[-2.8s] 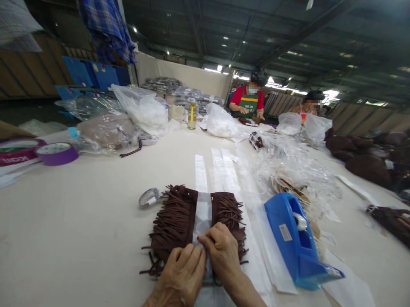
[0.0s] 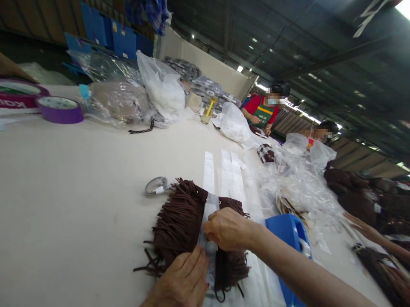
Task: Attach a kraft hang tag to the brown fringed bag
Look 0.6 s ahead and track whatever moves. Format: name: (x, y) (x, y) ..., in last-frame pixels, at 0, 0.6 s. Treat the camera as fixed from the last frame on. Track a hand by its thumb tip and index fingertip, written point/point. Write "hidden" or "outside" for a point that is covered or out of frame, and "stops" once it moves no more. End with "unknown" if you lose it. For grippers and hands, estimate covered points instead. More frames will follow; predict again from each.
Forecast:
right hand: (210, 236)/(211, 239) (212, 231)/(214, 215)

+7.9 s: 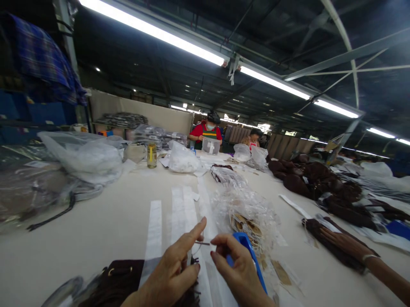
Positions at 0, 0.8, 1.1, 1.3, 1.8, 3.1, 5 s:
kraft hang tag with string: (202, 244) (167, 252) (166, 268) (177, 254) (164, 276) (159, 257) hidden
left hand: (193, 266)/(201, 222) (162, 257)/(174, 236) (160, 245)/(170, 233) (169, 246)/(181, 224) (170, 256)/(181, 246) (165, 263)/(174, 239) (115, 268)/(116, 283)
right hand: (213, 252)/(210, 245) (191, 227)/(187, 233) (194, 224)/(186, 226) (193, 224)/(183, 225) (189, 226)/(179, 229) (199, 217)/(190, 219) unknown

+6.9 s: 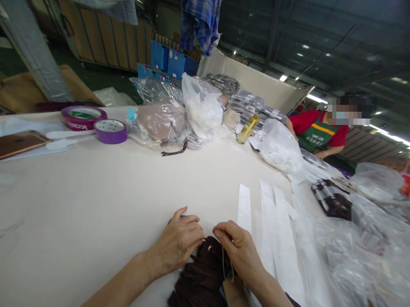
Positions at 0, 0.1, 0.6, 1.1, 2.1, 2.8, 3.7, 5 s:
brown fringed bag: (215, 280) (214, 280) (214, 281) (214, 282) (217, 289) (215, 292) (214, 289) (221, 295)
kraft hang tag with string: (234, 292) (235, 290) (235, 282) (237, 282) (245, 289) hidden hidden (227, 258)
left hand: (199, 237)/(202, 243) (198, 236)/(198, 244) (192, 230)/(196, 237) (193, 231)/(194, 236) (198, 240)/(198, 243) (188, 245)/(191, 251) (190, 237)/(200, 229) (187, 239)/(185, 241)
right hand: (217, 230)/(213, 238) (215, 230)/(212, 238) (212, 227)/(208, 236) (210, 230)/(207, 239) (207, 234)/(204, 246) (206, 231)/(201, 242) (201, 233)/(196, 236) (227, 266)/(220, 250)

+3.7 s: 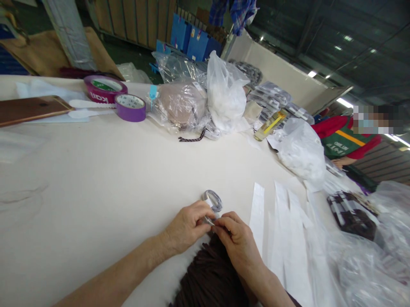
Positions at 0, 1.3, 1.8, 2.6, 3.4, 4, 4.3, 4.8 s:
brown fringed bag: (218, 280) (224, 286) (224, 286) (224, 286) (228, 287) (224, 283) (226, 286) (224, 290)
kraft hang tag with string: hidden (240, 255) (226, 266) (201, 244) (145, 248) (164, 222) stops
coiled strap wrapped in plastic: (212, 201) (212, 201) (212, 201) (212, 201) (212, 201) (217, 211) (241, 237) (246, 260)
left hand: (205, 228)/(216, 223) (205, 232)/(202, 233) (206, 251)/(203, 247) (206, 258)/(202, 252) (131, 272)/(136, 263) (215, 218)/(207, 210) (230, 243)/(229, 224) (240, 258)/(236, 249)
right hand: (216, 226)/(210, 228) (239, 264)/(232, 246) (229, 265)/(231, 263) (204, 280)/(199, 266) (245, 267)/(238, 256) (240, 276)/(236, 272) (243, 278)/(236, 285) (243, 283)/(239, 292)

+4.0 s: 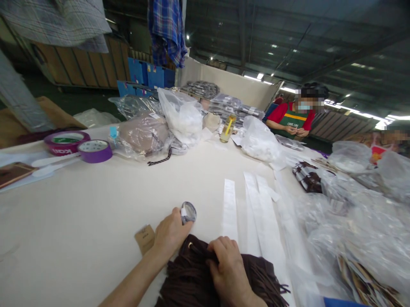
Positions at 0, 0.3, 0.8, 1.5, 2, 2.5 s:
brown fringed bag: (221, 280) (222, 281) (220, 285) (215, 294) (209, 300) (211, 306)
coiled strap wrapped in plastic: (188, 213) (205, 225) (208, 240) (202, 246) (203, 255) (206, 270)
left hand: (189, 220)/(182, 217) (198, 233)/(200, 220) (206, 242)/(207, 238) (197, 250)/(200, 246) (195, 265)/(199, 263) (187, 275)/(201, 279)
right hand: (216, 259)/(210, 256) (214, 258)/(209, 266) (213, 261)/(211, 269) (212, 270)/(204, 268) (210, 266)/(201, 261) (208, 269)/(201, 267)

